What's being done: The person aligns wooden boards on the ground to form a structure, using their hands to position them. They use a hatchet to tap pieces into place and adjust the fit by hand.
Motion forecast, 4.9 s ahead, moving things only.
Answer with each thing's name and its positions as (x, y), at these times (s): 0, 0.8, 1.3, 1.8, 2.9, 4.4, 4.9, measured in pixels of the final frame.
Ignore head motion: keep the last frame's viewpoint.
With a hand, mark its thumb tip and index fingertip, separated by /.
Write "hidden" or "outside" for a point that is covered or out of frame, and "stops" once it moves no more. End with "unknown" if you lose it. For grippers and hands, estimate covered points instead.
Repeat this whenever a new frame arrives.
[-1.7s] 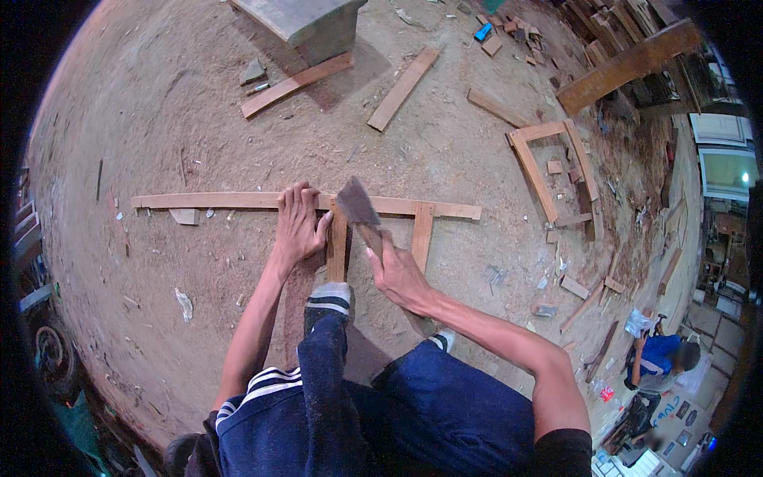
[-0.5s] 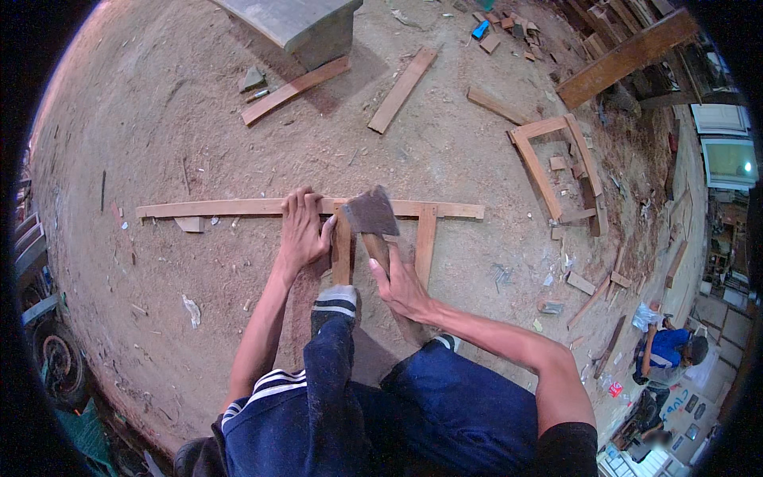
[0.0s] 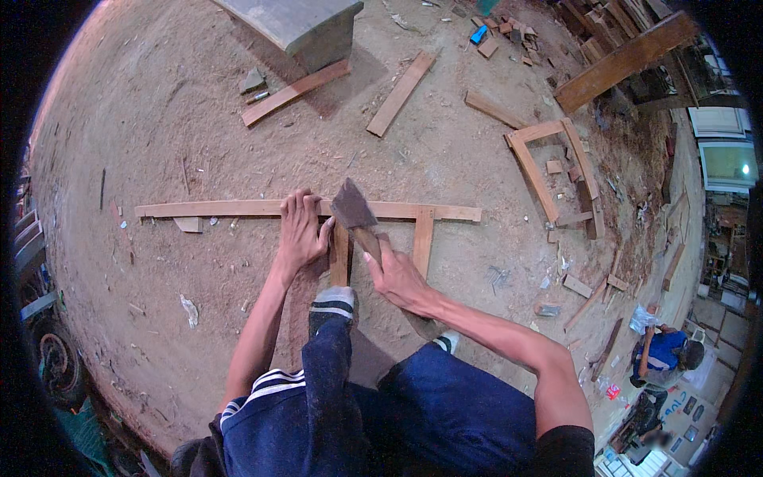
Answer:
hatchet with wooden handle: (366, 238) (369, 236) (388, 232) (368, 243) (375, 232) (373, 247) (389, 240)
right hand: (369, 255)/(378, 233) (367, 257)/(378, 238) (381, 246)/(390, 229) (371, 258)/(380, 240) (376, 249)/(385, 229) (368, 261)/(375, 240) (384, 247)/(396, 226)

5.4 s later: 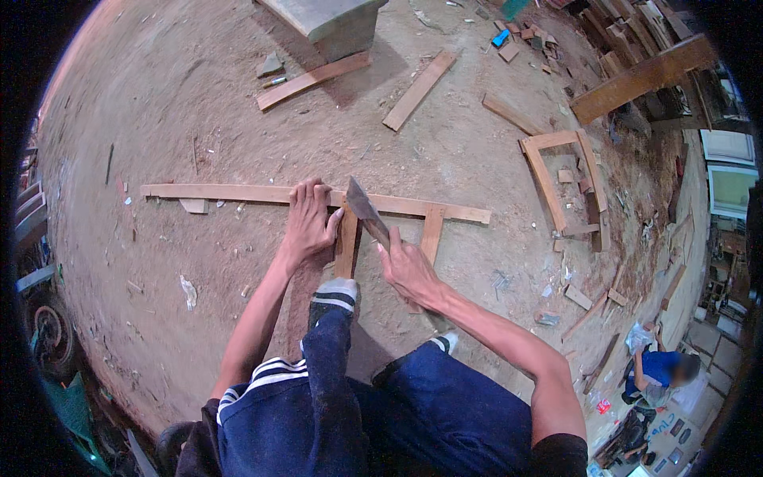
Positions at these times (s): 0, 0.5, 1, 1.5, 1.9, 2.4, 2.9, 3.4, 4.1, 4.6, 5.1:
hatchet with wooden handle: (378, 230) (373, 223) (379, 231) (392, 226) (383, 227) (387, 233) (391, 227) (375, 239) (383, 233) (384, 230) (406, 231)
left hand: (342, 212)/(328, 189) (337, 213)/(324, 189) (340, 211)/(326, 188) (342, 211)/(329, 188) (339, 210)/(325, 187) (342, 211)/(329, 187) (334, 206)/(329, 189) (325, 203)/(319, 180) stops
right hand: (381, 250)/(390, 232) (376, 247)/(387, 231) (378, 251)/(388, 232) (386, 243)/(397, 226) (379, 246)/(389, 226) (380, 251)/(392, 227) (390, 246)/(402, 229) (379, 258)/(389, 245) (384, 250)/(399, 232) (389, 247)/(401, 234) (398, 250)/(411, 237)

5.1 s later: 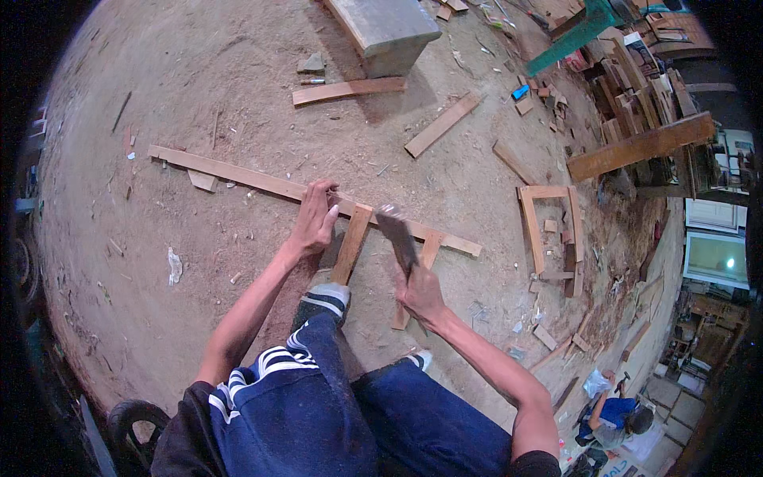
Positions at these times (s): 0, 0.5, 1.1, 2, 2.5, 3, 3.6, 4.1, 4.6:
hatchet with wooden handle: (405, 252) (386, 248) (453, 318) (442, 353) (435, 354) (429, 351) (427, 348) (427, 339) (403, 284)
left hand: (336, 207)/(334, 183) (332, 208)/(329, 184) (338, 226)/(343, 193) (334, 214)/(348, 196) (335, 210)/(350, 190) (381, 168)/(373, 159) (370, 164)/(362, 155) (365, 177)/(360, 165) (363, 185)/(357, 177)
right hand: (394, 267)/(408, 258) (385, 266)/(396, 257) (448, 329)/(457, 314) (435, 359)/(448, 357) (426, 360)/(441, 359) (419, 358)/(433, 357) (418, 355)/(430, 356) (415, 345)/(429, 340) (396, 300)/(409, 289)

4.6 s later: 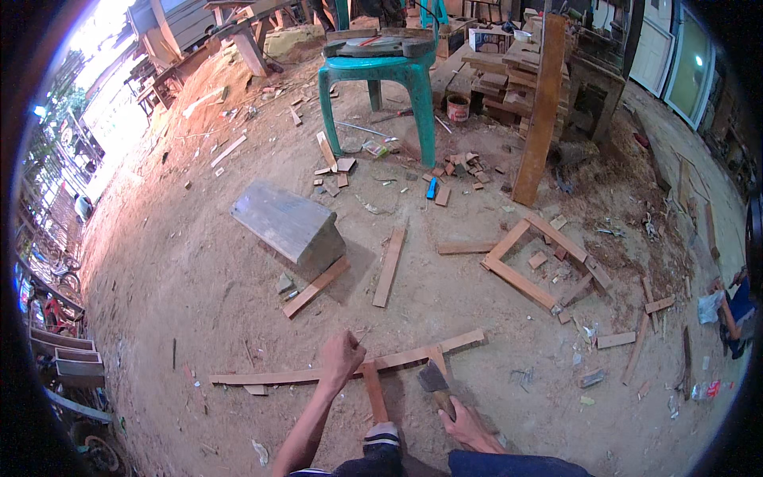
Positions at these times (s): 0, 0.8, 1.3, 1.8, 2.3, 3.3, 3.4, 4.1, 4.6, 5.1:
hatchet with wooden handle: (442, 397) (443, 403) (440, 403) (440, 405) (440, 406) (446, 405) (447, 404) (448, 403) (448, 403) (471, 383)
small metal nail: hidden (358, 366) (343, 366) (355, 367) (358, 370) (370, 367) stops
left hand: (360, 347)/(354, 344) (351, 375)/(354, 368) (341, 370)/(345, 368) (352, 370)/(350, 367) (356, 374)/(354, 366) (368, 369)/(365, 366) stops
right hand: (440, 412)/(453, 397) (443, 417)/(453, 401) (442, 418)/(452, 404) (441, 419)/(450, 402) (441, 420)/(450, 402) (445, 418)/(455, 402) (445, 418)/(455, 402) (447, 417)/(457, 401) (447, 418)/(457, 402) (475, 398)/(473, 375)

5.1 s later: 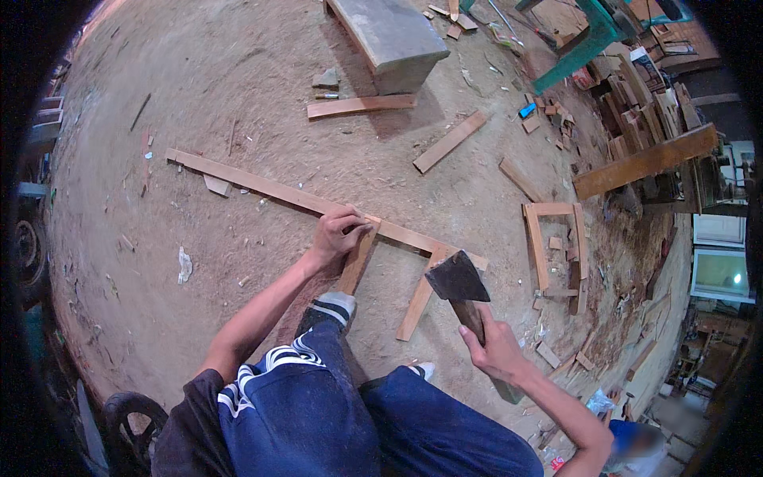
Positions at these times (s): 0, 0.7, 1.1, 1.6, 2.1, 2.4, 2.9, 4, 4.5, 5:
hatchet with wooden handle: (467, 312) (398, 255) (391, 256) (386, 258) (386, 260) (388, 258) (396, 257) (385, 252) stops
small metal nail: (371, 224) (366, 227) (362, 226) (358, 222) (359, 224) (361, 224) (366, 225) (359, 225) stops
right hand: (464, 330)/(473, 306) (400, 273)/(407, 252) (393, 276)/(401, 256) (390, 278)/(397, 258) (389, 278)/(396, 259) (390, 275)/(397, 253) (392, 272)/(402, 251) (388, 271)/(395, 249) (384, 273)/(393, 254) (384, 274)/(395, 258)

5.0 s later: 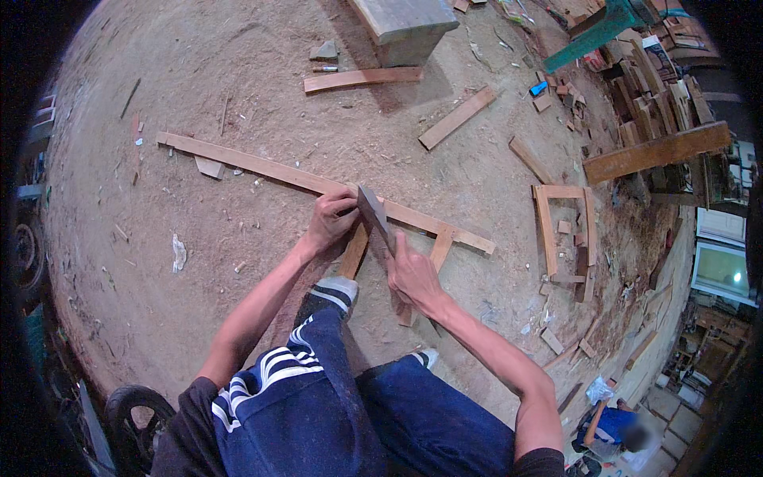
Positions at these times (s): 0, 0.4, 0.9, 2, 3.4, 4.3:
hatchet with wooden handle: (385, 235) (383, 233) (411, 232) (384, 234) (386, 237) (417, 237)
right hand: (387, 257)/(398, 240) (386, 256)/(396, 238) (406, 248)/(419, 228) (387, 256)/(398, 237) (387, 257)/(397, 239) (410, 253)/(422, 232)

